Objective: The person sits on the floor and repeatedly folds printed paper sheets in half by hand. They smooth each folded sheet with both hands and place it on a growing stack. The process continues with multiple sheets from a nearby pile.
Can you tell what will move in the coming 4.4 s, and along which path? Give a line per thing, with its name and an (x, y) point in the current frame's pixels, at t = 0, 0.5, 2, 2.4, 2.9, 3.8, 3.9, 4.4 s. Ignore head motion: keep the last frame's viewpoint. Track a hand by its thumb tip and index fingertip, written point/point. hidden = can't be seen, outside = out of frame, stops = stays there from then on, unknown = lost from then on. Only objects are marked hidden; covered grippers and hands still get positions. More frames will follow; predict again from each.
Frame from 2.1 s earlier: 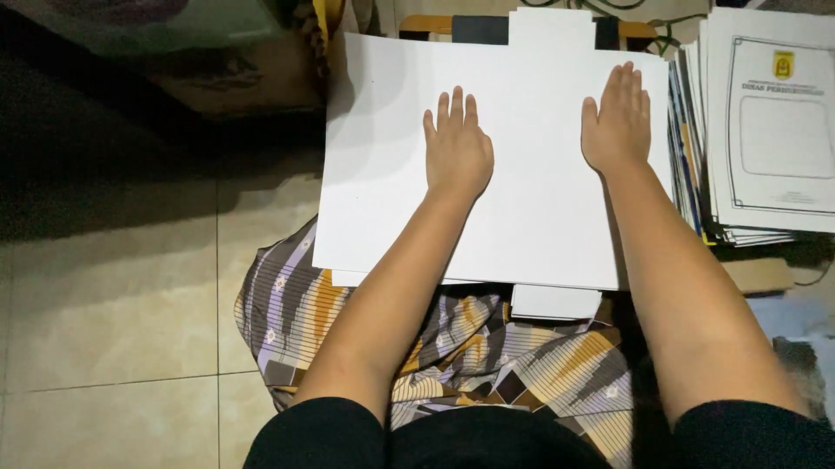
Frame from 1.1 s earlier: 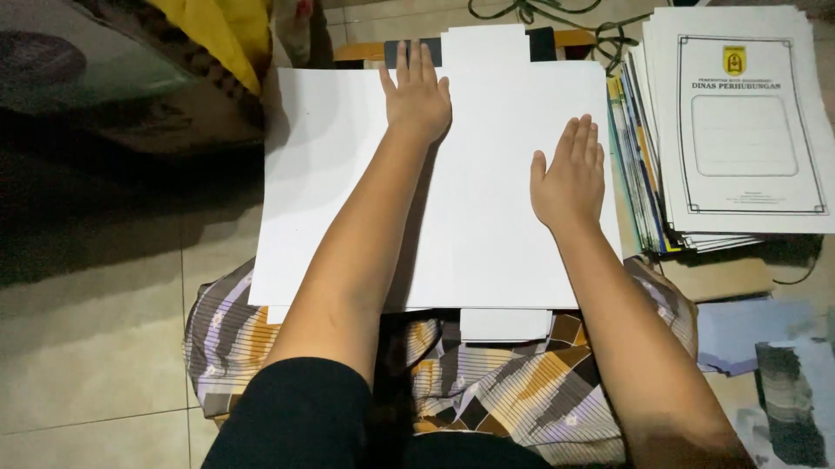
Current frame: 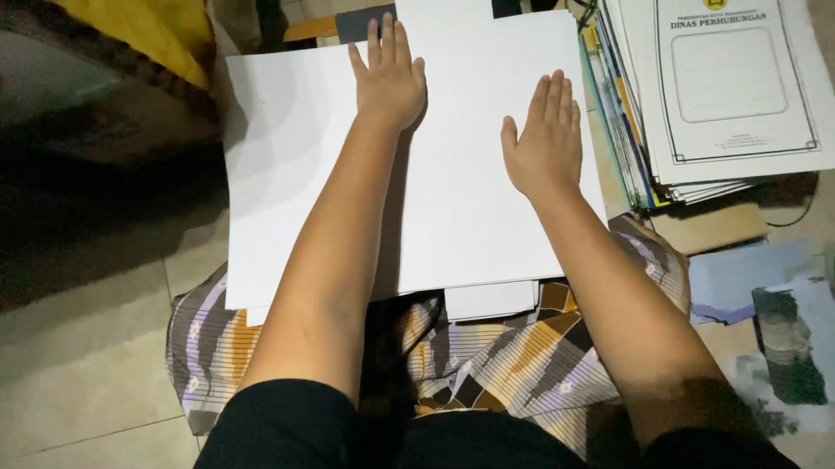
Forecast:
white printed paper folder with yellow crest: (728, 76) (728, 76) (569, 111) (504, 153) (502, 153) (494, 135) (490, 137) (422, 163)
left hand: (417, 60)/(395, 24) (417, 140)/(407, 99) (401, 198)/(397, 167) (427, 219)/(414, 173) (424, 210)/(418, 165) (403, 195)/(410, 162) (394, 192)/(410, 166) (300, 201)/(258, 162)
right hand: (511, 121)/(550, 80) (517, 119)/(552, 79) (548, 213)/(548, 217) (535, 243)/(554, 221) (572, 243)/(604, 213) (539, 183)/(521, 159) (460, 195)/(456, 161) (399, 222)/(413, 174)

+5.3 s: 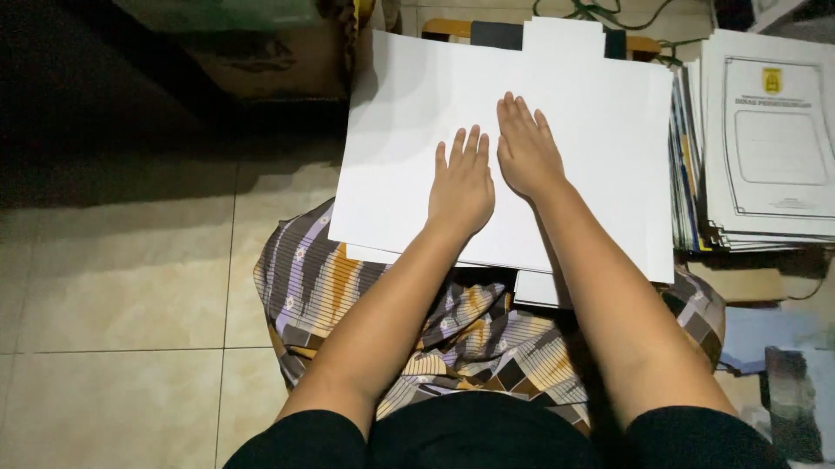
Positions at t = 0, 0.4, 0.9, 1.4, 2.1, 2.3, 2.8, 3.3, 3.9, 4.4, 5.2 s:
left hand: (486, 172)/(481, 138) (486, 169)/(478, 136) (485, 171)/(477, 136) (485, 158)/(478, 124) (486, 163)/(477, 128) (489, 151)/(477, 121) (489, 168)/(476, 132) (504, 197)/(493, 163) (528, 88)/(515, 54) (512, 155)/(512, 126) (486, 140)/(480, 108)
right hand: (506, 138)/(505, 103) (501, 153)/(502, 119) (495, 105)/(506, 69) (494, 122)/(506, 88) (495, 110)/(513, 76) (493, 128)/(511, 92) (511, 89)/(523, 56) (619, 119)/(638, 99) (617, 120)/(644, 96) (609, 121)/(636, 102) (485, 85)/(511, 46)

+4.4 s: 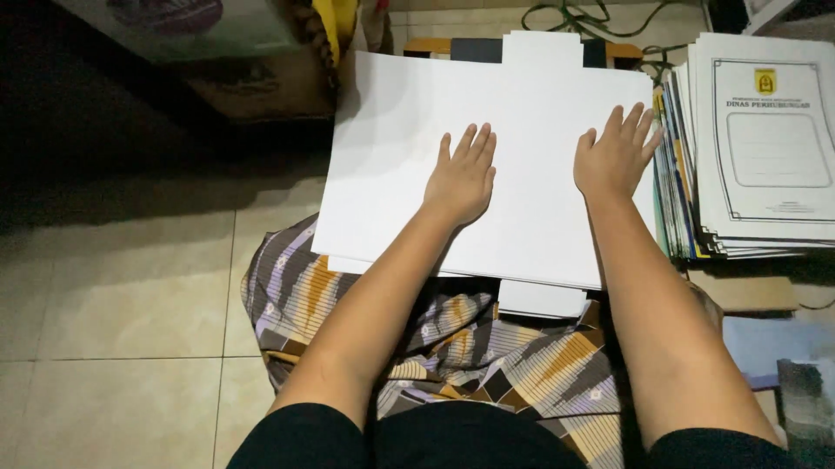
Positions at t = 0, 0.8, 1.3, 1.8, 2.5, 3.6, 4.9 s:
left hand: (490, 168)/(492, 138) (465, 153)/(459, 121) (466, 165)/(465, 129) (467, 157)/(456, 122) (460, 157)/(453, 125) (457, 157)/(450, 125) (459, 155)/(456, 129)
right hand: (593, 131)/(621, 111) (466, 97)/(492, 58) (592, 129)/(628, 99) (465, 131)/(473, 95) (596, 128)/(641, 107) (548, 120)/(582, 91) (550, 150)/(588, 131)

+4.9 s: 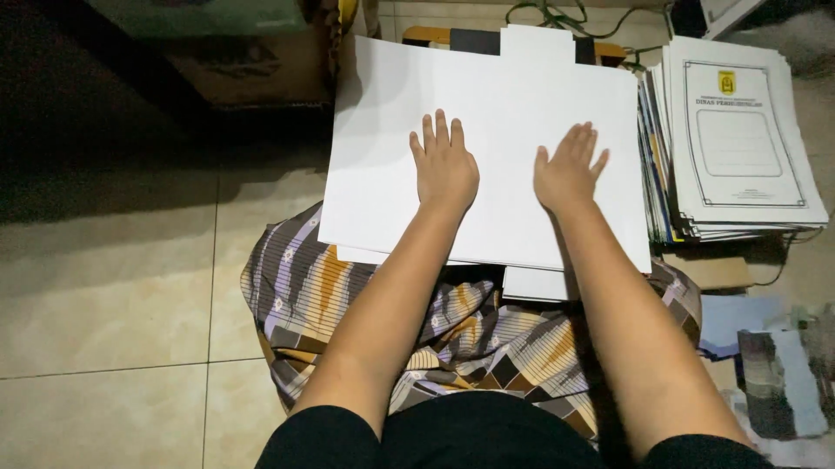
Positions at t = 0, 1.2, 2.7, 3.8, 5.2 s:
left hand: (459, 150)/(454, 124) (512, 177)/(498, 140) (469, 167)/(471, 132) (468, 162)/(464, 131) (508, 105)/(499, 70)
right hand: (544, 146)/(577, 128) (599, 124)/(628, 102) (476, 100)/(491, 73) (468, 118)/(483, 91) (588, 133)/(627, 113)

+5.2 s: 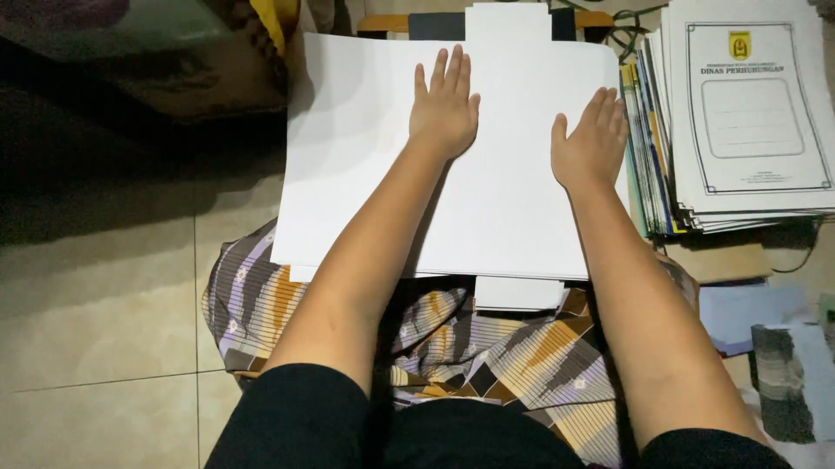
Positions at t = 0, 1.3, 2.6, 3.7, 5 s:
white printed paper folder with yellow crest: (749, 107) (749, 107) (749, 112) (528, 153) (543, 150)
left hand: (473, 94)/(462, 56) (469, 180)/(466, 139) (464, 185)/(462, 152) (447, 173)/(434, 134) (468, 214)/(457, 155)
right hand: (564, 120)/(607, 94) (565, 109)/(599, 81) (715, 199)/(713, 186) (466, 247)/(462, 245) (608, 213)/(627, 173)

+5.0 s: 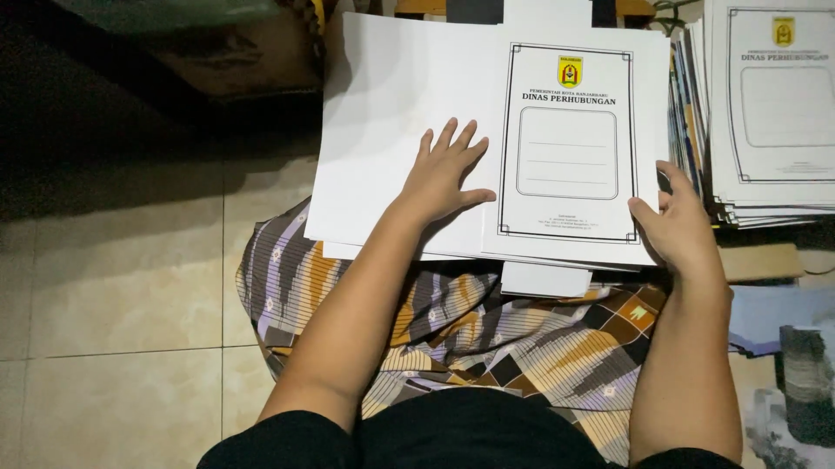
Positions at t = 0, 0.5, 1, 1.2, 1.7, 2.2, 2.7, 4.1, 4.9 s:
white printed paper folder with yellow crest: (574, 141) (568, 145) (500, 135) (492, 134) stops
left hand: (495, 203)/(486, 142) (484, 212)/(484, 144) (455, 153)/(469, 124) (302, 71)/(347, 59) (477, 153)/(471, 122) (478, 163)/(467, 123) (479, 155)/(473, 115) (466, 149)/(462, 117) (470, 153)/(458, 115)
right hand: (639, 207)/(661, 167) (662, 183)/(667, 153) (471, 205)/(492, 147) (468, 208)/(488, 155) (475, 207)/(480, 162) (494, 32)/(498, 9) (490, 58)/(490, 25) (492, 131)/(488, 97) (534, 54)/(553, 2)

